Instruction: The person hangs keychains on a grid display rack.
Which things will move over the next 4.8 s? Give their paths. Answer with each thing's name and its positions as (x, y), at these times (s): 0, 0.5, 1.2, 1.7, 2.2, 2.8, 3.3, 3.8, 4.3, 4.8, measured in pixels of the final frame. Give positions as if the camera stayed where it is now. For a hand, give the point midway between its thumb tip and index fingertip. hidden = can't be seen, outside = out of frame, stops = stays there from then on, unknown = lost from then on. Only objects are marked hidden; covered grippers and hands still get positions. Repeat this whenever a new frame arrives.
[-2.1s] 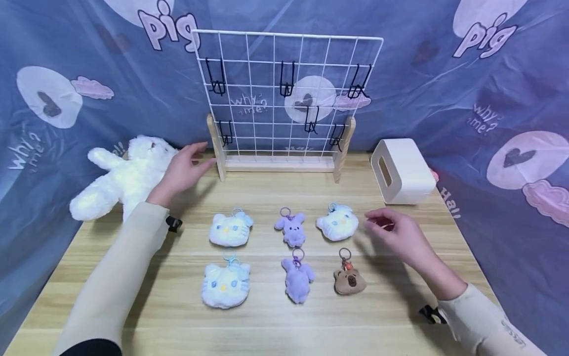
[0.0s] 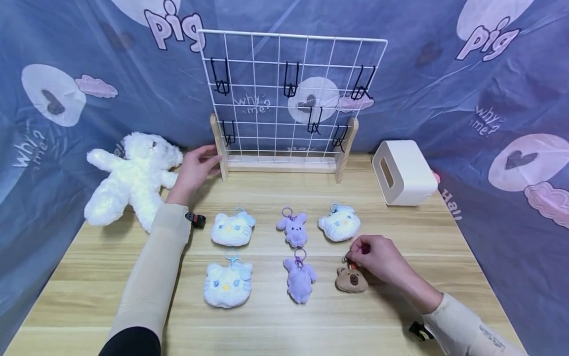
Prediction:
brown capybara plush keychain: (351, 280) (351, 279) (351, 275) (345, 259) (348, 241) (352, 216) (347, 196) (340, 180) (339, 168) (337, 164)
right hand: (358, 259) (360, 258) (361, 253) (363, 239) (367, 229) (373, 205) (368, 182) (358, 163) (355, 151) (351, 147)

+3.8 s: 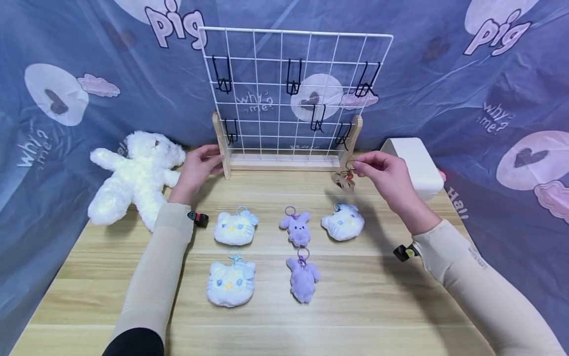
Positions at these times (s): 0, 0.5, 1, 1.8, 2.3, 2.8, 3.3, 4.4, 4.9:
brown capybara plush keychain: (344, 179) (343, 167) (340, 163) (337, 162) stops
right hand: (362, 162) (359, 149) (355, 145) (355, 141) (355, 141) (355, 141) (356, 144) (342, 186) (333, 210)

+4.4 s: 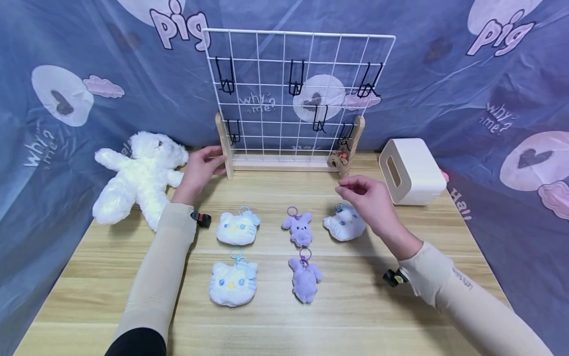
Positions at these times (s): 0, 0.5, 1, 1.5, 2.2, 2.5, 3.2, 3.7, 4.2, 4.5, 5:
purple bunny plush keychain: (305, 280) (305, 280) (305, 280) (305, 280) (304, 279) (305, 279) (305, 279) (306, 280) (307, 265) (309, 258) (308, 247)
right hand: (344, 186) (336, 210) (322, 239) (314, 257) (312, 258) (312, 256) (314, 255) (315, 249) (318, 241) (318, 238) (318, 231)

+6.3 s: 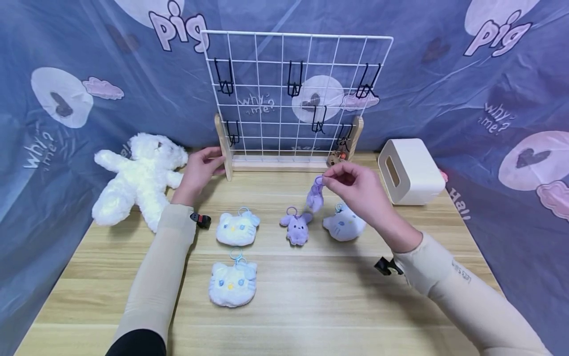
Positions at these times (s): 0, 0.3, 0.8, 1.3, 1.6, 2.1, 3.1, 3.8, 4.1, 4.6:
purple bunny plush keychain: (315, 198) (321, 186) (319, 169) (319, 156) (320, 153) (319, 149) (314, 144) stops
right hand: (330, 180) (334, 166) (333, 148) (334, 134) (334, 133) (332, 129) (330, 124) (339, 125) (333, 134) (312, 160)

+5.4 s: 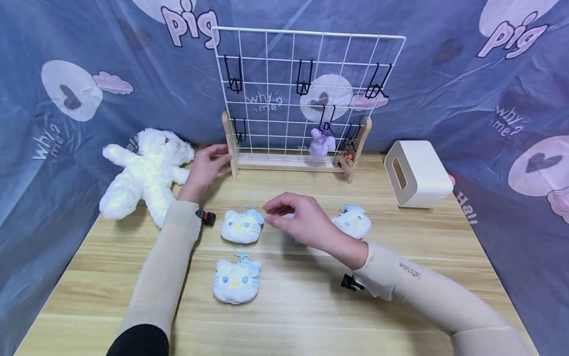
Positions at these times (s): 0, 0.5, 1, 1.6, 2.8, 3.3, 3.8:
right hand: (269, 216) (255, 236) (242, 250) (236, 256) (243, 254) (242, 255) (246, 258)

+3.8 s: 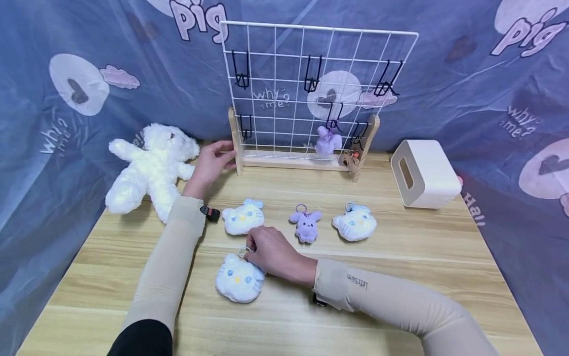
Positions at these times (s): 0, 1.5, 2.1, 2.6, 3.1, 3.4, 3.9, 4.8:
Hello Kitty plush keychain: (240, 279) (240, 275) (240, 269) (241, 260) (234, 258) (232, 248) (235, 219) (237, 197)
right hand: (251, 256) (249, 247) (242, 246) (237, 248) (228, 240) (226, 229) (232, 197) (238, 167)

